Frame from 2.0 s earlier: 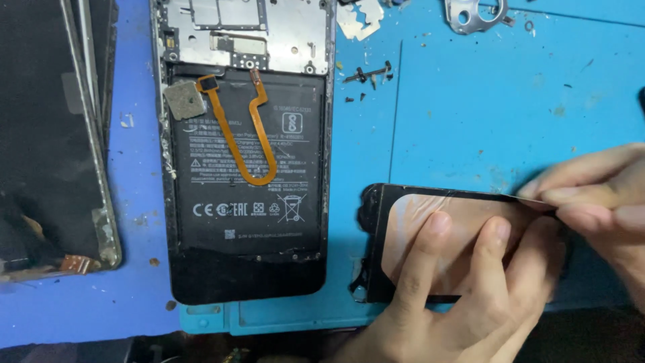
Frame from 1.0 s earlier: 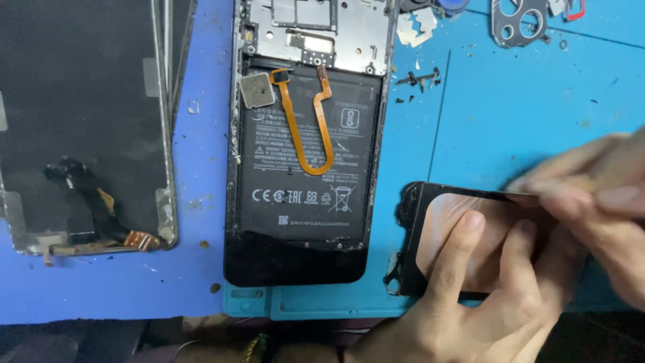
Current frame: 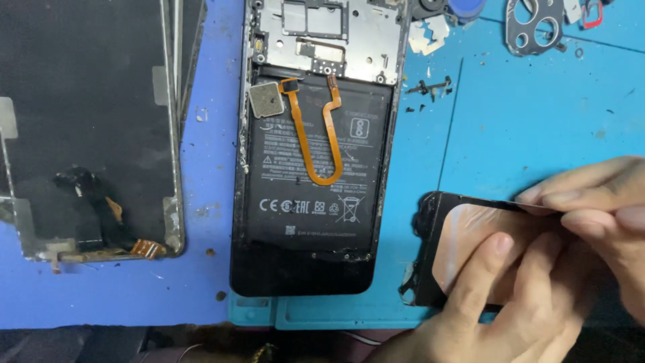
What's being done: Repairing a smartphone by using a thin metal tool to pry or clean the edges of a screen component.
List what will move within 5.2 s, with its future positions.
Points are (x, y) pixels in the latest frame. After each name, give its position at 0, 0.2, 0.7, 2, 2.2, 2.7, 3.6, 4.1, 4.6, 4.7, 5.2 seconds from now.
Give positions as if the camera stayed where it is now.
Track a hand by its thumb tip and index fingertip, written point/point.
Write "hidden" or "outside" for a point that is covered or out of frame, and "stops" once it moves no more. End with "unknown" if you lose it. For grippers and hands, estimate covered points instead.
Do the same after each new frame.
phone screen panel with copper backing: (512, 254) (525, 259) (537, 260) (541, 260) (543, 261) (541, 260) (542, 260) (544, 261) (540, 261) (541, 265) (544, 267)
thin metal blade tool: (544, 210) (556, 214) (560, 222) (573, 219) (559, 215) (590, 222) (583, 222) (596, 221) (578, 218) (599, 222) (555, 215)
left hand: (583, 305)/(580, 241) (604, 310)/(608, 246) (542, 313)/(546, 285) (540, 303)/(541, 283) (548, 296)/(542, 283) (534, 305)/(541, 277) (550, 302)/(548, 279) (550, 303)/(542, 279) (539, 300)/(536, 282) (541, 297)/(535, 283) (543, 305)/(537, 294)
right hand: (594, 215)/(616, 220) (592, 212)/(575, 222) (590, 224)/(606, 230) (613, 218)/(634, 221) (603, 213)/(636, 218) (607, 236)/(585, 229) (617, 219)/(586, 218) (603, 228)/(578, 226) (622, 222)/outside (601, 227)/(580, 222) (575, 218)/(573, 222)

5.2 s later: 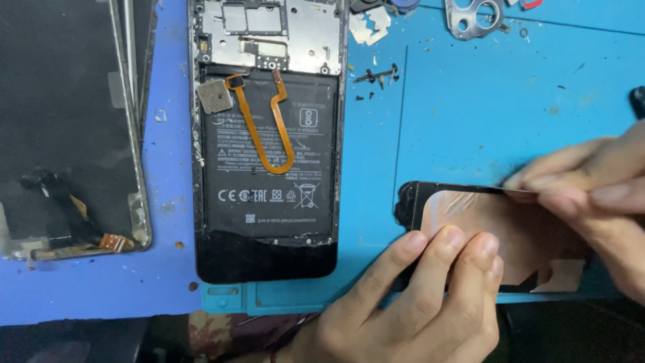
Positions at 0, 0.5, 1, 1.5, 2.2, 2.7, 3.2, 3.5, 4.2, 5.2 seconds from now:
thin metal blade tool: (526, 192) (494, 185) (523, 186) (494, 180) (504, 180) (503, 185) (482, 182) (482, 187) (488, 187) (545, 183)
left hand: (499, 274)/(493, 264) (497, 272)/(487, 266) (491, 284)/(485, 263) (483, 301)/(470, 281) (491, 295)/(476, 278) (491, 294)/(476, 278) (491, 295)/(475, 280) (494, 304)/(482, 279) (496, 302)/(482, 277) (492, 310)/(487, 277)
right hand: (545, 192)/(544, 197) (526, 177)/(525, 192) (519, 178)/(525, 213) (509, 174)/(516, 183) (522, 169)/(511, 202) (503, 177)/(509, 209) (526, 178)/(524, 196) (537, 180)/(526, 198) (511, 174)/(526, 207) (572, 208)/(562, 201)

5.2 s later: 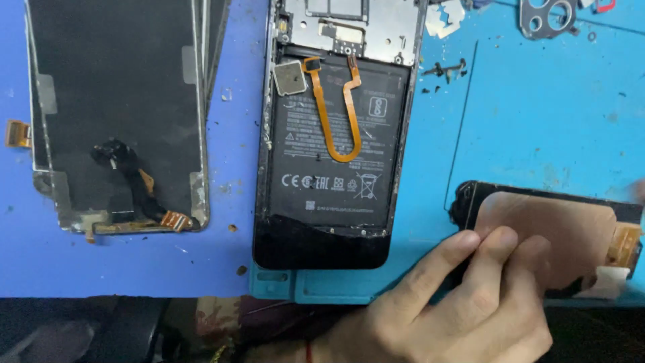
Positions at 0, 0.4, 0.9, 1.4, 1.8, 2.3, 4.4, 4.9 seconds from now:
phone screen panel with copper backing: (544, 240) (545, 243) (542, 238) (535, 237) (535, 237) (534, 238) (566, 252) (548, 249)
thin metal blade tool: (570, 192) (587, 192) (548, 204) (564, 218) (533, 202) (553, 207) hidden hidden
left hand: (538, 309)/(528, 278) (554, 276)/(534, 268) (552, 272)/(545, 256) (547, 277)/(540, 248) (549, 272)/(536, 254) (542, 265)/(531, 254) (561, 278)/(571, 279) outside
right hand: (596, 218)/(586, 210) (575, 206)/(579, 193) (588, 207)/(607, 203) (575, 224)/(555, 220) (569, 198)/(608, 195) (573, 204)/(577, 223) unknown

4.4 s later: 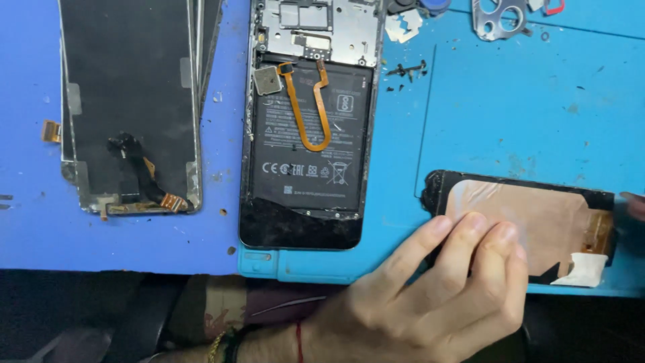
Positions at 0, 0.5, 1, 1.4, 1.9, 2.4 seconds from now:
phone screen panel with copper backing: (518, 229) (516, 233) (538, 261) (567, 331) (511, 337) outside
left hand: (514, 253)/(522, 253) (632, 266)/outside (637, 331)/outside outside outside outside

